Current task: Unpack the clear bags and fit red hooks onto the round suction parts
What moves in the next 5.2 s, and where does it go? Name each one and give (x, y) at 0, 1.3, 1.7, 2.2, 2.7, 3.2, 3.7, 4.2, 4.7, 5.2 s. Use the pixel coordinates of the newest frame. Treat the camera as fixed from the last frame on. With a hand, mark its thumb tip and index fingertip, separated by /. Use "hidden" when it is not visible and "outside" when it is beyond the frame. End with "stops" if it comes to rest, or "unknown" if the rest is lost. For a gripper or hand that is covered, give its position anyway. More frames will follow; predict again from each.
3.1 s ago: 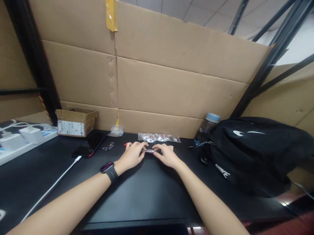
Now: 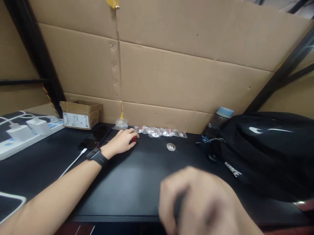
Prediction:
round silver suction disc: (171, 147) (171, 147) (171, 147) (170, 147) (169, 146) (168, 144) (159, 146) (156, 145) stops
small red hook: hidden hidden hidden (133, 141) (131, 141) (142, 141) (149, 144) (154, 145) stops
left hand: (135, 141)/(138, 138) (138, 145)/(137, 137) (138, 145)/(137, 137) (133, 142)/(134, 141) (131, 142)/(130, 143) (142, 141)/(141, 141) (149, 143)/(148, 144) (153, 145)/(153, 146) stops
right hand: (158, 192)/(156, 178) (167, 152)/(165, 143) (167, 152)/(165, 144) (171, 150)/(167, 143) (170, 149)/(168, 144) (168, 147)/(167, 140) (159, 150)/(160, 142) (157, 153)/(158, 140) stops

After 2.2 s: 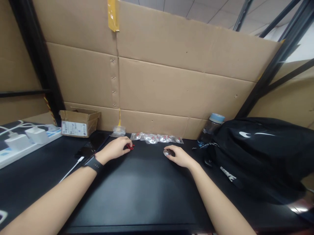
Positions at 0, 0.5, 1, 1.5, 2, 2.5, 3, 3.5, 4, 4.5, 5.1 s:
round silver suction disc: (167, 153) (166, 153) (165, 150) (156, 152) (153, 152) (152, 151) (152, 151) (152, 151) (154, 152) (150, 158) (153, 161)
small red hook: (131, 148) (128, 149) (139, 148) (146, 150) (151, 151) (151, 151) (151, 152) (151, 152) (153, 153) (153, 156) (155, 156)
left hand: (131, 149)/(132, 148) (128, 149)/(127, 150) (140, 148)/(138, 148) (146, 150)/(146, 151) (150, 151)/(150, 152) (150, 151)/(150, 152) (150, 151)/(151, 153) (150, 151)/(150, 153) (151, 151)/(152, 152) (151, 162)/(155, 156) (128, 145)/(131, 143)
right hand: (168, 156)/(164, 150) (167, 156)/(165, 150) (164, 153)/(164, 146) (156, 157)/(157, 149) (153, 159)/(155, 147) (153, 159)/(153, 147) (152, 158)/(154, 148) (152, 159)/(154, 149) (155, 153)/(153, 154) (157, 154)/(155, 156) (165, 159)/(162, 152)

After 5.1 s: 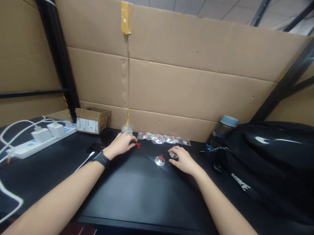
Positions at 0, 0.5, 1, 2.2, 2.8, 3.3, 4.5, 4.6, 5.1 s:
round silver suction disc: (160, 161) (160, 161) (160, 161) (160, 161) (160, 161) (160, 161) (159, 161) (159, 161) (159, 152)
round silver suction disc: (173, 155) (175, 154) (173, 151) (161, 151) (160, 152) (160, 151) (152, 156) (152, 156) (157, 152)
small red hook: (137, 144) (140, 146) (146, 143) (160, 151) (161, 153) (161, 153) (151, 152) (151, 153) (155, 150)
left hand: (135, 143)/(137, 142) (140, 144)/(139, 146) (147, 145)/(148, 144) (158, 151)/(160, 152) (158, 151)/(159, 153) (158, 151)/(159, 152) (152, 153)/(152, 155) (152, 153)/(151, 155) (156, 150)/(156, 152)
right hand: (171, 160)/(168, 153) (174, 156)/(172, 153) (172, 155)/(172, 148) (161, 159)/(165, 150) (162, 158)/(164, 152) (164, 154)/(162, 153) (161, 159)/(160, 158) (162, 159)/(162, 160) (162, 152)/(161, 153)

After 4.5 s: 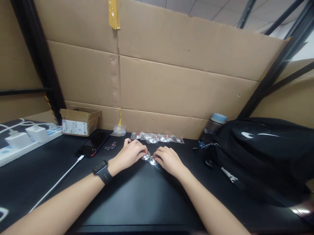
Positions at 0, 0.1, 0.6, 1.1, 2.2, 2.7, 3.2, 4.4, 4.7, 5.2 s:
round silver suction disc: (153, 161) (153, 161) (153, 151) (154, 152) (156, 156) (156, 157) (158, 154) (164, 158) (159, 157) (156, 155)
round silver suction disc: (146, 156) (146, 156) (151, 151) (152, 153) (154, 155) (154, 157) (156, 154) (163, 160) (157, 158) hidden
small red hook: (154, 157) (154, 156) (155, 150) hidden (159, 154) (159, 155) (161, 153) (165, 156) (161, 155) hidden
small clear plastic bag: hidden hidden hidden hidden (120, 131) (120, 132) (139, 134) (153, 151) stops
left hand: (146, 153)/(145, 154) (145, 153)/(145, 155) (150, 150)/(150, 151) (151, 151)/(151, 152) (122, 140)/(123, 137) (120, 141)/(123, 138) (136, 141)/(143, 137) (150, 171)/(158, 164) stops
right hand: (155, 158)/(155, 157) (156, 158)/(156, 159) (155, 151)/(155, 153) (154, 151)/(154, 146) (158, 162)/(154, 154) (157, 164)/(155, 156) (159, 160)/(157, 153) (160, 165)/(162, 153) (159, 164)/(159, 153) (158, 159)/(158, 152)

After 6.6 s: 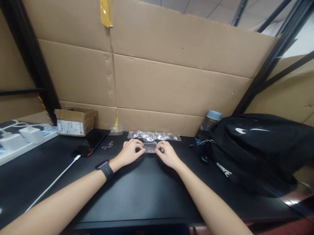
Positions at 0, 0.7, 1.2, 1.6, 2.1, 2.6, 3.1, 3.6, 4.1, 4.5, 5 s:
round silver suction disc: hidden hidden hidden hidden hidden (165, 149) (166, 150) (165, 150) (158, 149) (152, 147) (149, 148)
small red hook: hidden hidden hidden hidden hidden hidden (128, 144) (128, 147) (142, 147) (148, 146) (148, 147)
small clear plastic bag: (150, 148) (150, 150) (150, 149) (149, 149) (145, 144) (141, 139) stops
left hand: (145, 149)/(143, 152) (149, 155)/(150, 151) (144, 147)/(144, 138) (146, 151)/(149, 147) (147, 151)/(147, 150) (139, 145)/(141, 139) (125, 145)/(129, 143) (129, 146)/(128, 148) (142, 148)/(142, 149) (147, 146)/(148, 148) (147, 145)/(148, 147)
right hand: (156, 149)/(156, 152) (154, 155)/(152, 149) (152, 152)/(154, 152) (154, 150)/(155, 152) (158, 148)/(158, 147) (166, 152)/(164, 147) (165, 151)/(164, 147) (165, 152)/(164, 148) (158, 153)/(157, 147) (152, 152)/(154, 143) (149, 152)/(151, 144)

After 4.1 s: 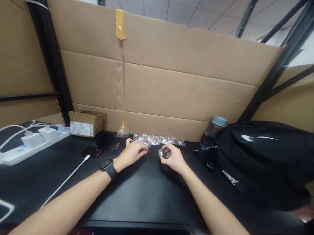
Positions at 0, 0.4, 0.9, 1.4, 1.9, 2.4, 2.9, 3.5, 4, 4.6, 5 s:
round silver suction disc: (163, 153) (157, 151) (155, 151) (154, 151) (154, 152) (154, 155) (155, 161) (152, 161) stops
round silver suction disc: hidden hidden hidden hidden hidden hidden hidden hidden (169, 157) (168, 163) (169, 163)
small red hook: (147, 151) (153, 150) (153, 151) (152, 151) (155, 152) (157, 154) (155, 158) (154, 157) stops
left hand: (147, 151)/(147, 152) (153, 150)/(153, 151) (153, 149)/(153, 151) (151, 150)/(153, 151) (151, 150)/(152, 151) (156, 155)/(156, 151) (154, 162)/(155, 158) (148, 155)/(152, 154) (133, 147)/(134, 149) (132, 147)/(131, 150) (138, 147)/(137, 149)
right hand: (163, 157)/(162, 151) (157, 156)/(159, 147) (155, 156)/(157, 148) (154, 156)/(156, 149) (155, 155)/(156, 151) (159, 154)/(158, 149) (159, 155)/(157, 154) (157, 158)/(154, 155) (167, 160)/(166, 154) (170, 168)/(166, 158) (170, 168)/(165, 161)

